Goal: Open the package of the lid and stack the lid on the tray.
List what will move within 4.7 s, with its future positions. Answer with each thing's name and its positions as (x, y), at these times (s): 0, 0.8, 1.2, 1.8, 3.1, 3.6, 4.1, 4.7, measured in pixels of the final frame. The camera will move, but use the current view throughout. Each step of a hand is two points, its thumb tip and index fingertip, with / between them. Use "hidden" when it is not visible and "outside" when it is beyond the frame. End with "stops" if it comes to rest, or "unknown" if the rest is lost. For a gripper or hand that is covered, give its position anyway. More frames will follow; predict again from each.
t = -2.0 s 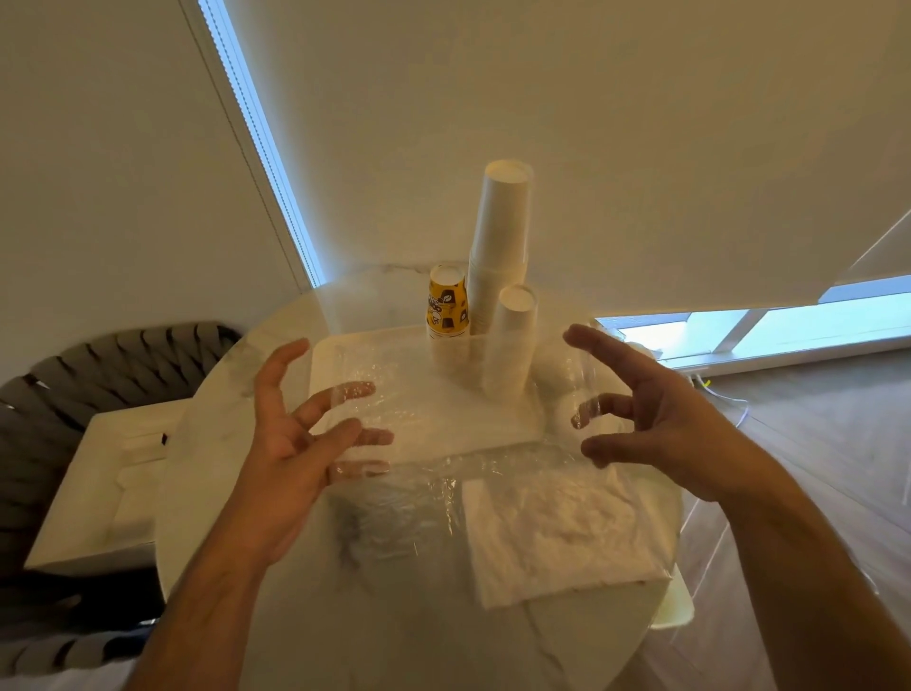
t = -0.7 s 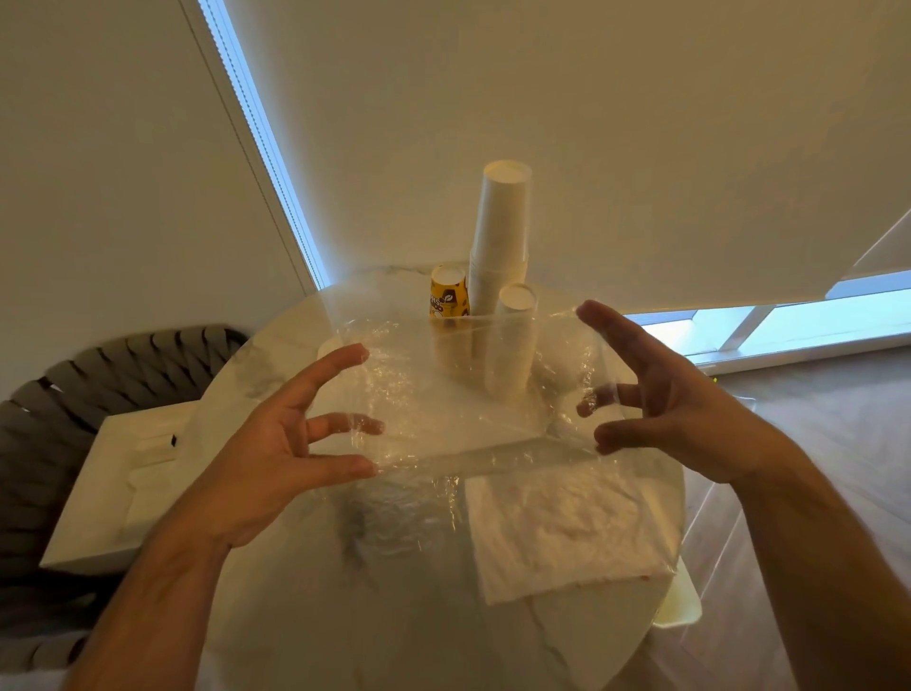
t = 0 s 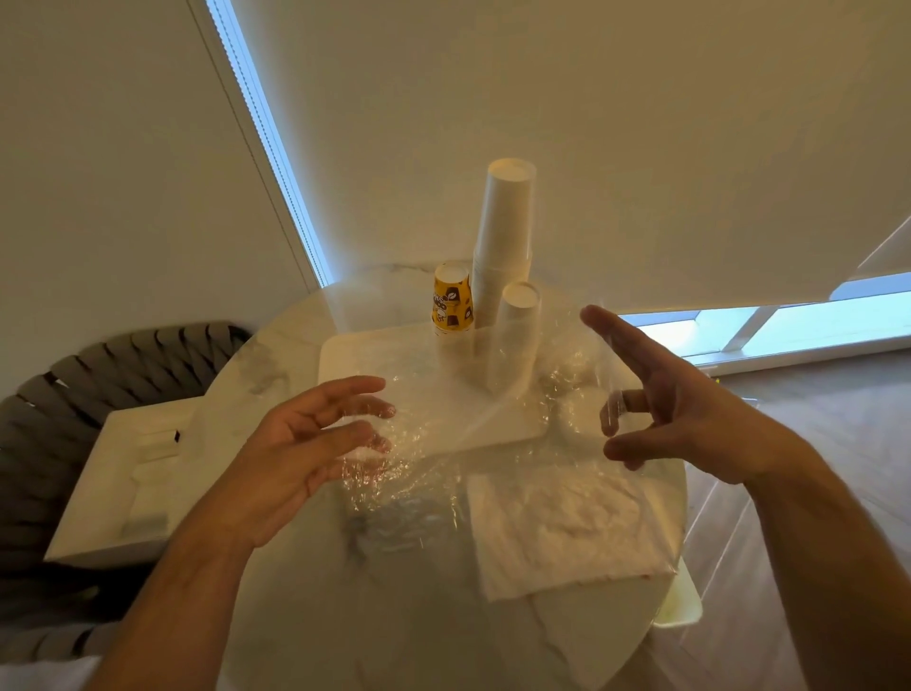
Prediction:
clear flat plastic bag: (487, 406) (492, 415) (489, 416) (507, 439) (539, 524) (552, 526) (555, 527) (565, 526)
left hand: (372, 439)/(385, 385) (371, 386)/(366, 340) (353, 370)/(357, 347) (432, 480)/(424, 418) (514, 578)/(490, 476) (543, 533)/(553, 492) (530, 586)/(529, 496) (537, 577)/(526, 499)
right hand: (608, 456)/(588, 315) (619, 486)/(598, 333) (612, 472)/(595, 337) (608, 460)/(598, 374) (604, 530)/(587, 481) (592, 536)/(584, 486) (618, 567)/(598, 474) (580, 416)/(611, 428)

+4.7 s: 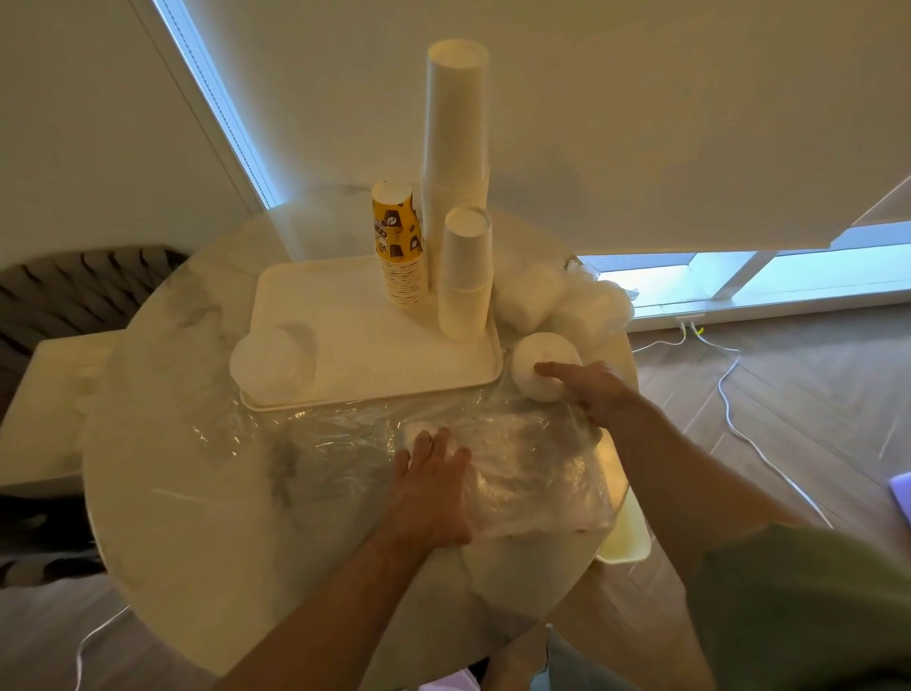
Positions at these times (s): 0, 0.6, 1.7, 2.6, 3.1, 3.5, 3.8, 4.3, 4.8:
clear flat plastic bag: (515, 473) (489, 482) stops
stack of white plastic lids: (545, 366) (544, 336) (353, 293) (287, 298) (290, 286) (247, 295) (205, 297) (162, 315) (131, 321)
thin translucent lid sleeve: (548, 366) (544, 332) (297, 286) (240, 306) (260, 294) (245, 282) (232, 279) (247, 282) (251, 286)
left hand: (468, 527)/(466, 449) (497, 440)/(472, 402) (188, 334)/(171, 332) (94, 312)/(107, 358) (190, 343)/(168, 325) unknown
right hand: (532, 363)/(568, 376) (562, 337)/(561, 322) (316, 272)/(339, 249) (230, 249)/(278, 240) (228, 250)/(285, 216) (183, 272)/(270, 229) (261, 235)/(254, 232) (307, 165)/(308, 218) (251, 268)/(197, 223)

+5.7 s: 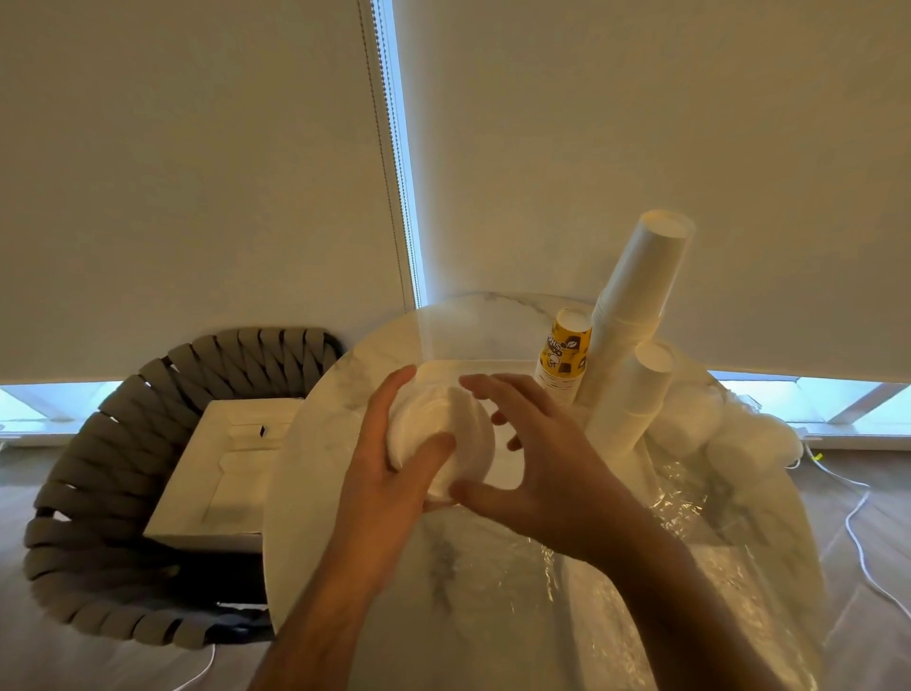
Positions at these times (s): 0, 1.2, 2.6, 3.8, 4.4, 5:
stack of white plastic lids: (438, 439) (393, 462) (378, 478) (387, 476) (393, 473) (374, 455)
thin translucent lid sleeve: (463, 399) hidden (444, 524) (463, 522) (457, 500) (452, 481)
translucent round cup lid: hidden (444, 414) (394, 472) (430, 442) (435, 417) (512, 435)
left hand: (445, 427)/(406, 360) (415, 459)/(391, 402) (411, 482)/(375, 426) (417, 476)/(386, 415) (426, 469)/(387, 409) (383, 459)/(354, 405)
right hand: (442, 497)/(459, 377) (439, 459)/(469, 368) (420, 439)/(414, 417) (454, 410)/(458, 391) (410, 471)/(440, 388) (489, 456)/(518, 418)

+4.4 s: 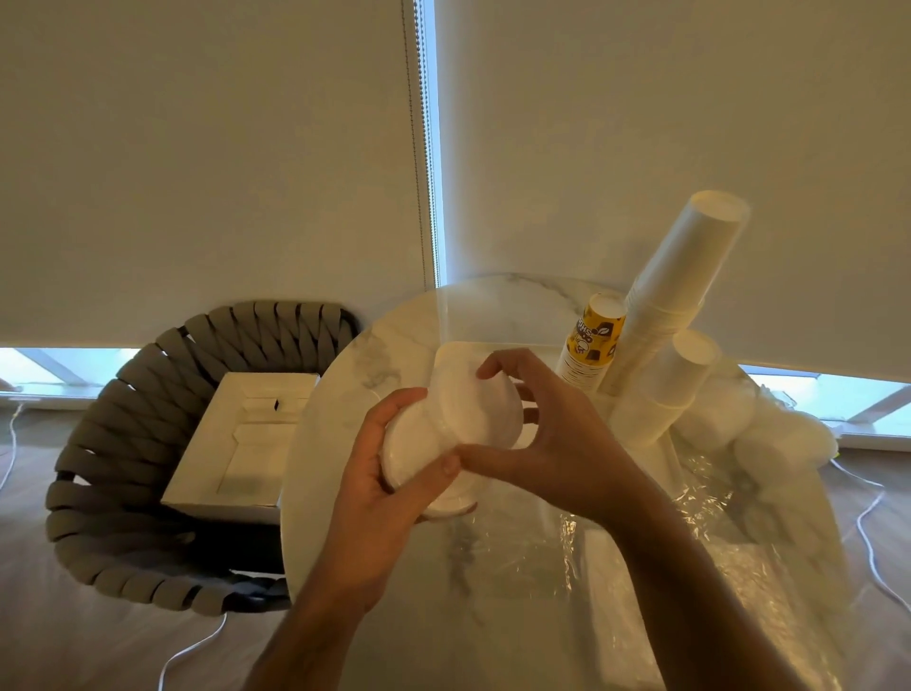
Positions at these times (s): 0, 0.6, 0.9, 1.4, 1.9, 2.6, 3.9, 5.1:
stack of white plastic lids: (428, 459) (406, 438) (397, 440) (399, 439) (418, 443) (437, 448) (429, 453) (385, 448)
thin translucent lid sleeve: (494, 489) (487, 469) (478, 472) (477, 473) (491, 480) (502, 498) (522, 521) (456, 501)
translucent round cup lid: (475, 403) (538, 422) (528, 447) (522, 456) stops
translucent round cup lid: hidden hidden hidden hidden hidden (442, 441) (452, 425) (503, 375)
left hand: (463, 456)/(423, 392) (416, 443)/(386, 386) (409, 445)/(379, 391) (411, 445)/(379, 393) (431, 446)/(399, 394) (452, 451)/(429, 388) (465, 455)/(413, 387) (412, 458)/(367, 396)
right hand: (448, 457)/(478, 372) (513, 442)/(544, 405) (503, 476)/(529, 438) (498, 479)/(518, 443) (515, 454)/(521, 425) (453, 404)/(444, 381) (446, 481)/(444, 378) (481, 407)/(505, 368)

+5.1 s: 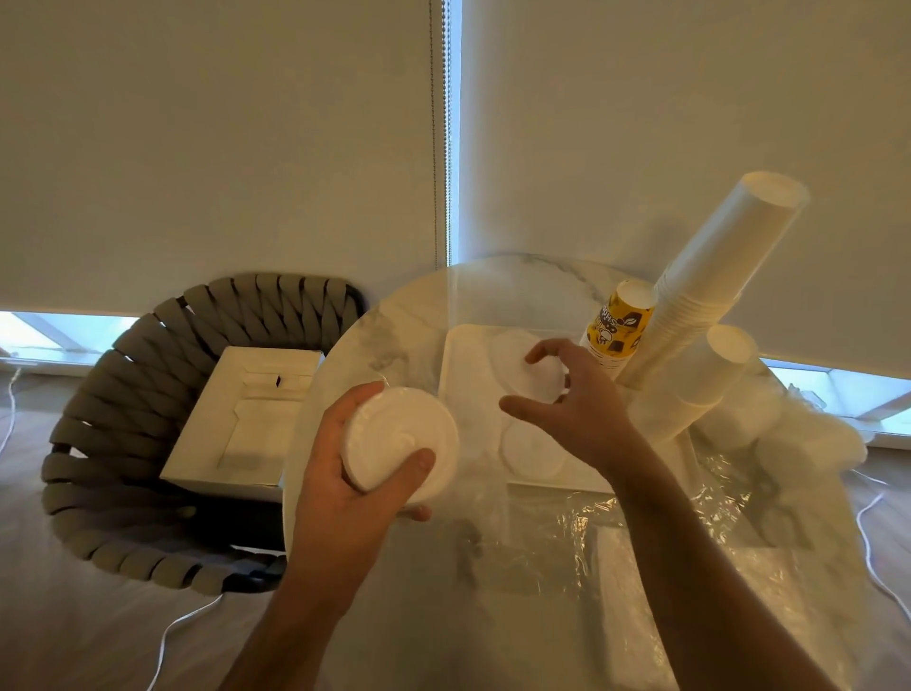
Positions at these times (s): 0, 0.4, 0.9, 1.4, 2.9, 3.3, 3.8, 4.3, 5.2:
stack of white plastic lids: (400, 446) (389, 448) (398, 447) (415, 446) (434, 457) (419, 465) (394, 494) (394, 498) (418, 493)
thin translucent lid sleeve: (477, 506) (476, 505) (484, 507) (499, 510) (519, 536) (496, 530) (481, 555) (480, 561) (501, 560)
translucent round cup lid: (527, 368) (530, 442) (531, 445) (532, 454) (532, 454) (532, 454) hidden hidden hidden
translucent round cup lid: hidden hidden hidden hidden (481, 450) (586, 432) (551, 462) (539, 465) (551, 509)
left hand: (428, 457)/(382, 388) (420, 464)/(371, 391) (441, 461)/(382, 393) (445, 464)/(392, 391) (452, 451)/(414, 387) (440, 472)/(398, 405) (415, 493)/(378, 443) (416, 501)/(377, 441) (442, 496)/(399, 428)
right hand: (500, 400)/(528, 359) (509, 472)/(531, 439) (518, 469)/(536, 444) (523, 399)/(526, 378) (442, 495)/(451, 400) (489, 420)/(519, 361) (521, 468)/(539, 431) (520, 473)/(536, 437) (512, 417)/(514, 392)

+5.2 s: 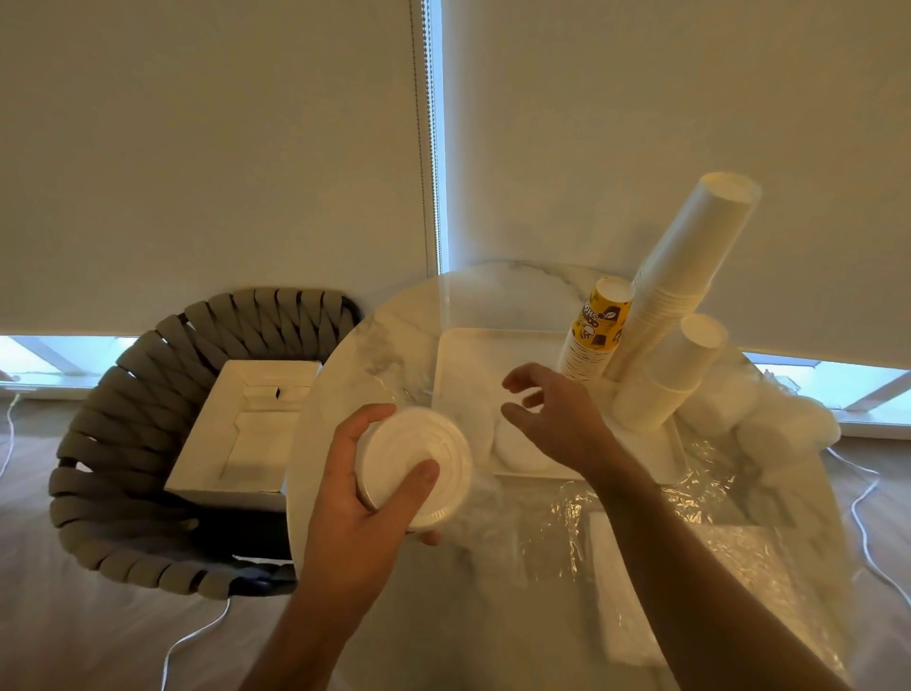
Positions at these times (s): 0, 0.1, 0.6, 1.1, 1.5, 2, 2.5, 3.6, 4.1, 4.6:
stack of white plastic lids: (414, 467) (421, 464) (435, 459) (441, 457) (444, 452) (437, 449) (420, 456) (405, 446) (403, 448) (421, 438)
thin translucent lid sleeve: (491, 524) (498, 522) (506, 523) (516, 520) (524, 514) (515, 519) (512, 531) (479, 499) (478, 504) (488, 496)
translucent round cup lid: hidden hidden (438, 453) (447, 450) (457, 437) (444, 442) (429, 442) (524, 420) (522, 437) (516, 433)
left hand: (436, 470)/(395, 408) (443, 466)/(404, 404) (447, 456)/(424, 399) (460, 455)/(429, 397) (456, 447)/(430, 391) (431, 431)/(420, 386) (382, 424)/(389, 388) (434, 457)/(388, 401) (410, 460)/(385, 405) (432, 450)/(405, 390)
right hand: (502, 406)/(503, 383) (490, 387)/(486, 376) (456, 414)/(445, 392) (466, 412)/(461, 395) (482, 398)/(479, 379) (449, 464)/(444, 402) (420, 497)/(416, 397) (509, 431)/(532, 398) (508, 462)/(525, 425) (506, 408)/(513, 385)

